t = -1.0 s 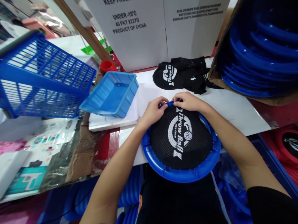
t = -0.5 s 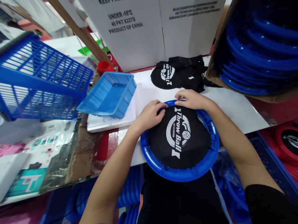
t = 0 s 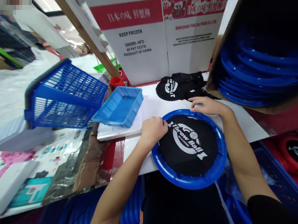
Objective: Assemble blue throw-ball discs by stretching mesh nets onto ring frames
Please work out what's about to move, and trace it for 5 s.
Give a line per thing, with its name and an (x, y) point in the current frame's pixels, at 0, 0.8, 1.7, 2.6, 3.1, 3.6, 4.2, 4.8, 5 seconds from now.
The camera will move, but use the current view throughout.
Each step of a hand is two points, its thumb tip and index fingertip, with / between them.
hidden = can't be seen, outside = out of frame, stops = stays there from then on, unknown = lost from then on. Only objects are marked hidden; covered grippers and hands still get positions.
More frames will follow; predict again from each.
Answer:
blue ring disc with black Throw Ball mesh: (189, 148) (183, 152) (183, 152) (183, 153) (184, 155) (183, 155) (182, 156) (176, 156) (176, 149)
left hand: (164, 121)/(160, 126) (167, 121)/(162, 126) (170, 127)/(169, 125) (166, 119)/(168, 120) (164, 121)/(169, 122) (169, 120)/(171, 119) (166, 118)/(172, 120) (167, 122)/(169, 125) (168, 122)/(169, 126)
right hand: (191, 111)/(193, 113) (192, 127)/(192, 124) (182, 118)/(182, 118) (181, 116)/(182, 118) (180, 117)/(181, 119) (175, 119)/(176, 120) (174, 117)/(175, 119) (175, 116)/(176, 118) (183, 104)/(183, 108)

